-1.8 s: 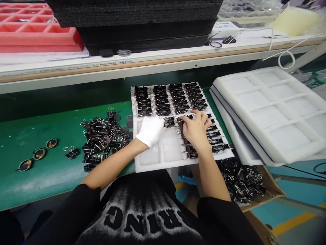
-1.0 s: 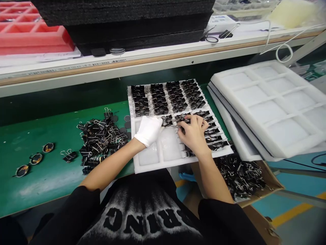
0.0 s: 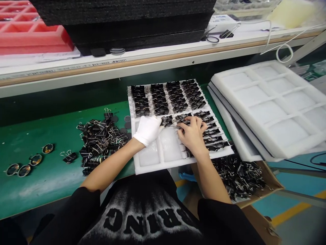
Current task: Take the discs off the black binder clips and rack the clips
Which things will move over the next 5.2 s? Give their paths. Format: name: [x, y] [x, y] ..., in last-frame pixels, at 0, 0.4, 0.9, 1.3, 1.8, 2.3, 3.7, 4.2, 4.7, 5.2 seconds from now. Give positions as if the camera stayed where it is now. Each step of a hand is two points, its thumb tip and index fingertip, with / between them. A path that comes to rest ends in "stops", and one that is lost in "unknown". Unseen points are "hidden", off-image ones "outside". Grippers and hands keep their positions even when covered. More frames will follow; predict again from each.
round watch case: [13, 169] [13, 169] [13, 169] [13, 169] hidden hidden [107, 147] [123, 153] [129, 154] [118, 150]
black binder clip: hidden hidden hidden hidden hidden hidden [65, 134] [71, 132] [75, 130] [103, 146]
left hand: [163, 126]/[157, 124] [165, 125]/[159, 123] [159, 128]/[157, 118] [107, 155]/[110, 146] [39, 166]/[4, 167] [50, 159]/[48, 150] [110, 146]/[115, 135] [68, 128]/[72, 125] [73, 123]/[70, 130] [94, 148]/[102, 156]
right hand: [181, 129]/[177, 127] [181, 128]/[177, 127] [181, 128]/[175, 121] [167, 127]/[165, 125] [163, 133]/[159, 128] [126, 138]/[124, 135] [123, 155]/[105, 154] [124, 151]/[124, 149] [129, 153]/[128, 152] [114, 149]/[113, 146]

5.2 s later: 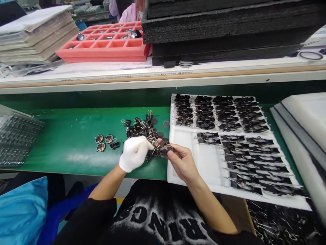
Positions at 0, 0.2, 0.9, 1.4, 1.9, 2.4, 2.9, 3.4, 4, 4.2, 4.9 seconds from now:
round watch case: [166, 151] [172, 157] [184, 143] [189, 148] [176, 162] [187, 174] [198, 153] [194, 166] [215, 164] [214, 147] [216, 145]
black binder clip: [158, 144] [165, 148] [175, 145] [183, 151] [190, 152] [197, 153] [205, 154] [199, 166] [219, 163] [220, 147] [221, 147]
black binder clip: [127, 123] [127, 123] [127, 123] [127, 123] [167, 147] [166, 155] [170, 147] [178, 162] [202, 160] [201, 145] [206, 144]
left hand: [147, 143]/[149, 151] [158, 151]/[148, 152] [168, 147]/[165, 157] [126, 116]/[120, 123] [158, 150]/[155, 159] [159, 161]/[151, 163] [161, 150]/[152, 158] [170, 163]/[154, 162] [206, 161]/[188, 169] [203, 150]/[190, 146] [208, 149]/[197, 143]
right hand: [166, 150]/[162, 146] [171, 157]/[167, 153] [183, 140]/[177, 140] [191, 143]/[184, 143] [168, 158]/[162, 154] [176, 168]/[168, 166] [186, 151]/[183, 149] [183, 169]/[180, 167] [208, 165]/[202, 158] [225, 168]/[225, 165] [226, 167]/[225, 162]

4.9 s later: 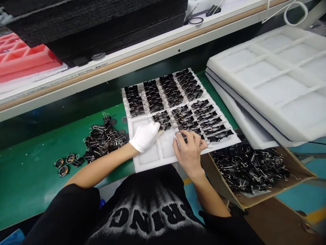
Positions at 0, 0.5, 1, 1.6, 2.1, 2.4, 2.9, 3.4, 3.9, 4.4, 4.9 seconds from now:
round watch case: [63, 171] [63, 171] [63, 171] [63, 171] [63, 171] [63, 171] [59, 176] [93, 152] [115, 151] [115, 150] [106, 147]
dark grey disc: [124, 120] [124, 120] [124, 120] [124, 120] [124, 120] [124, 120] [124, 123] [102, 148] [117, 149] [117, 149] [109, 146]
black binder clip: hidden hidden hidden hidden hidden hidden hidden hidden hidden [87, 143] [94, 137]
left hand: [162, 131]/[154, 129] [164, 131]/[157, 130] [164, 130]/[157, 129] [138, 141]/[132, 141] [48, 167]/[52, 163] [69, 175]/[61, 168] [69, 173]/[54, 167] [101, 154]/[76, 137] [111, 154]/[105, 136] [82, 140]/[85, 143] [81, 141]/[86, 144]
right hand: [176, 140]/[175, 136] [174, 139]/[173, 137] [176, 128]/[177, 126] [172, 131]/[168, 124] unknown

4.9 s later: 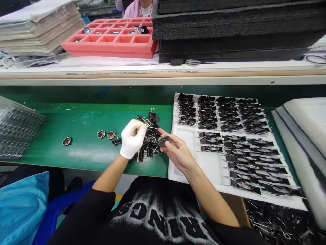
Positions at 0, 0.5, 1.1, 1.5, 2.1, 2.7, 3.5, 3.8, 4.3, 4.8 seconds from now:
round watch case: [164, 142] [175, 148] [182, 141] [187, 141] [186, 144] [180, 153] [183, 157] [189, 161] [207, 162] [216, 170]
dark grey disc: [164, 141] [175, 148] [182, 140] [187, 140] [185, 142] [179, 150] [182, 155] [187, 159] [200, 164] [212, 168]
black binder clip: [154, 127] [170, 141] [173, 142] [180, 142] [184, 150] [177, 158] [192, 159] [198, 164] [212, 169] [227, 173]
black binder clip: hidden hidden hidden hidden [145, 116] [168, 144] [174, 156] [180, 159] [200, 159] [208, 165]
left hand: [144, 126]/[145, 130] [165, 148]/[152, 146] [166, 148]/[156, 153] [158, 131]/[152, 136] [152, 116]/[141, 120] [165, 148]/[155, 148] [171, 162]/[156, 160] [176, 165]/[162, 162] [199, 160]/[186, 165] [209, 167]/[196, 169]
right hand: [164, 142]/[161, 136] [173, 150]/[169, 147] [182, 140]/[179, 135] [188, 139]/[187, 135] [185, 141]/[179, 142] [176, 153]/[170, 150] [184, 160]/[179, 157] [189, 164]/[183, 161] [210, 164]/[201, 157] [214, 174]/[210, 160]

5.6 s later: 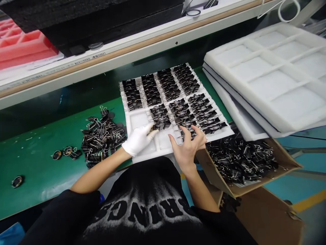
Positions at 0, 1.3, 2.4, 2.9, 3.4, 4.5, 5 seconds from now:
round watch case: [57, 154] [57, 154] [56, 157] [93, 146] [114, 144] [117, 142] [127, 128]
dark grey disc: hidden hidden [124, 128] [93, 145] [114, 144] [117, 141] [127, 126]
black binder clip: hidden hidden hidden hidden hidden [111, 137] [118, 132]
left hand: [157, 131]/[155, 127] [153, 137]/[147, 130] [66, 155]/[48, 150] [103, 147]/[83, 128] [97, 140]/[95, 127] [104, 145]/[96, 147] [116, 139]/[111, 145]
right hand: [172, 134]/[180, 128] [171, 132]/[173, 129] [125, 128]/[124, 126] [105, 145]/[91, 149] [109, 143]/[115, 141] [116, 146]/[114, 141] [126, 127]/[128, 125]

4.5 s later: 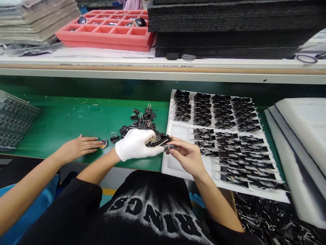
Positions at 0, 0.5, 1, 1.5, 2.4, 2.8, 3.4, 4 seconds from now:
round watch case: [170, 147] [181, 137] [179, 137] [191, 139] [161, 143] [163, 146] [168, 147] [168, 141]
dark grey disc: [170, 146] [180, 135] [177, 137] [191, 138] [161, 142] hidden hidden hidden
black binder clip: [162, 139] [167, 136] [170, 138] [185, 143] hidden hidden hidden hidden
black binder clip: hidden hidden hidden hidden [156, 134] [161, 136] [158, 131] [164, 136]
left hand: [155, 143]/[144, 140] [164, 142]/[155, 144] [167, 144]/[158, 146] [142, 115]/[143, 118] [152, 126]/[158, 129] [156, 119]/[162, 128] [152, 106]/[160, 124] [161, 107]/[165, 130]
right hand: [168, 151]/[167, 145] [181, 136]/[178, 134] [177, 137]/[175, 135] [194, 138]/[191, 137] [157, 145]/[156, 140] [159, 146]/[158, 141] [160, 147]/[162, 140] [161, 143]/[162, 134]

